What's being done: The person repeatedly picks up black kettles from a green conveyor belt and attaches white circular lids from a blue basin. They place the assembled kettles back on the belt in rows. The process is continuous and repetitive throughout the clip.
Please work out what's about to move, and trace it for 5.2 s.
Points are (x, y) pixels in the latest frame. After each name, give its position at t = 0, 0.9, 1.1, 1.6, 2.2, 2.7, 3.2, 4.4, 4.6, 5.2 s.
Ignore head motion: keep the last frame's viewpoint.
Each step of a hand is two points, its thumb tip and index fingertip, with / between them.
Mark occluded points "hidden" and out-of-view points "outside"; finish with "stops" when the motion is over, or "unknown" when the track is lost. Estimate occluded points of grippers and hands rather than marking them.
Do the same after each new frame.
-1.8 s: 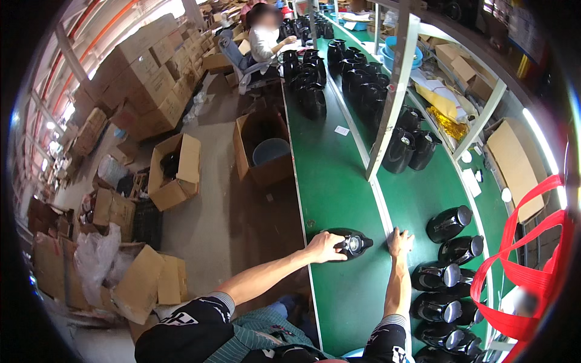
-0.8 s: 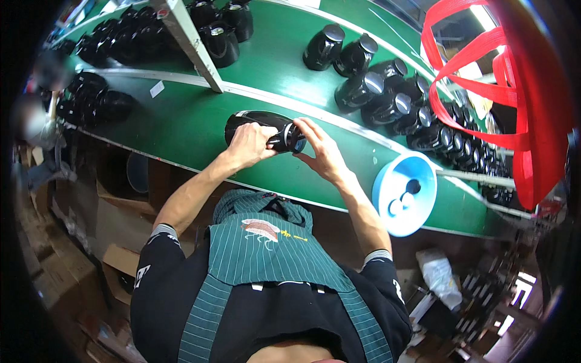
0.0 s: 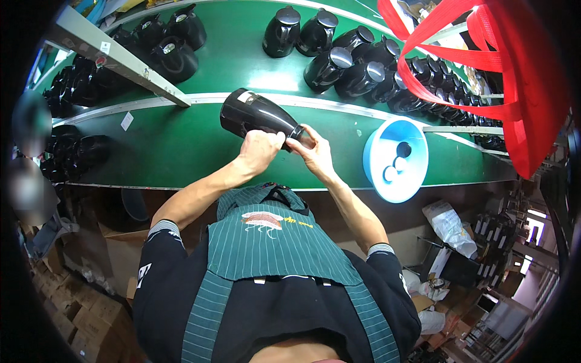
black kettle: (259, 116) (294, 59) (299, 64) stops
black kettle: (173, 59) (173, 59) (173, 59) (191, 57) (242, 100) (239, 102) (236, 113) (236, 102) (238, 98) (232, 35)
blue plastic basin: (396, 159) (376, 153) (345, 145) (340, 144) stops
round black and white lid: (303, 138) (301, 51) (308, 52) stops
round black and white lid: (400, 164) (400, 164) (400, 164) (343, 159) (325, 126) (272, 93) (263, 105) (267, 109) (275, 117) (236, 22)
round black and white lid: (390, 173) (390, 173) (390, 173) (390, 173) (390, 173) (390, 173) (390, 173) (390, 173) (390, 173) (340, 162)
left hand: (276, 143)/(275, 142) (290, 70)/(278, 62) (203, 54)/(188, 41) (187, 60)/(178, 49) (254, 116)/(239, 103) (257, 125)/(252, 106) (249, 128)/(251, 108) (256, 128)/(256, 110) (259, 127)/(261, 121) (244, 47)/(226, 46)
right hand: (291, 140)/(297, 127) (339, 156)/(346, 162) (307, 153)/(315, 149) (320, 170)/(334, 157) (315, 137)/(327, 132) (275, 128)/(285, 86) (287, 126)/(261, 113) (273, 127)/(281, 95) (273, 123)/(280, 114) (331, 166)/(354, 157)

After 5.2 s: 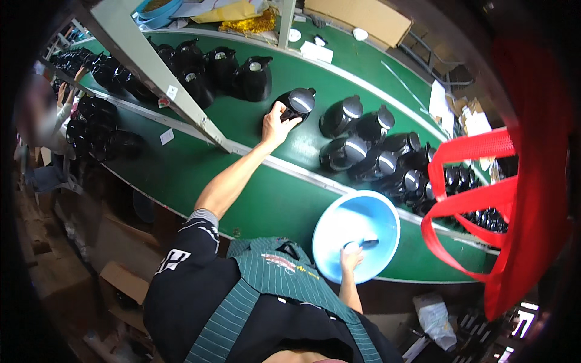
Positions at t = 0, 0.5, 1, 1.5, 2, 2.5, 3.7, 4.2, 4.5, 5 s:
black kettle: (293, 105) (311, 102) stops
black kettle: (253, 78) (253, 78) (273, 131) (286, 200) (285, 195) (283, 195) (308, 149) (308, 140) stops
round black and white lid: (302, 100) (319, 90) stops
round black and white lid: (350, 249) (351, 248) (344, 218) (320, 219) (318, 213) (314, 221) (318, 148) (318, 132) stops
round black and white lid: (369, 244) (369, 244) (369, 244) (369, 244) (369, 244) (369, 244) (369, 244) (367, 240) (361, 224) (355, 226)
left hand: (300, 120)/(284, 112) (262, 85)/(239, 73) (285, 138)/(272, 134) (291, 213)/(286, 203) (288, 211)/(289, 200) (288, 215)/(287, 206) (303, 163)/(289, 159) (284, 175)/(275, 159) (236, 213)/(230, 208) (205, 162)/(199, 156)
right hand: (341, 248)/(364, 245) (341, 248)/(359, 247) (350, 215)/(353, 214) (301, 212)/(323, 185) (310, 213)/(340, 184) (312, 217)/(321, 194) (330, 236)/(333, 233) (358, 237)/(381, 234) (352, 228)/(366, 214) (350, 223)/(365, 223)

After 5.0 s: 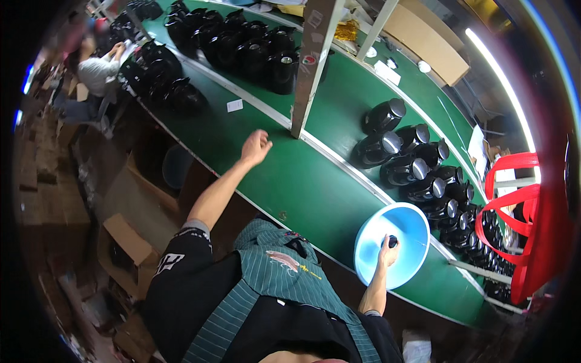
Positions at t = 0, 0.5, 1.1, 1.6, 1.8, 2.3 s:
black kettle: (283, 71) (283, 67) (274, 145) (314, 159) (321, 164) (334, 164)
round black and white lid: (391, 241) (346, 224) (302, 173) (332, 191) (335, 196) (346, 197)
left hand: (272, 144)/(266, 136) (283, 84)/(272, 73) (276, 178)/(279, 170) (303, 186)/(311, 180) (307, 187)/(317, 180) (318, 189)/(327, 184)
right hand: (388, 238)/(398, 241) (350, 224)/(354, 223) (295, 190)/(315, 167) (321, 211)/(337, 181) (331, 214)/(333, 188) (350, 206)/(359, 204)

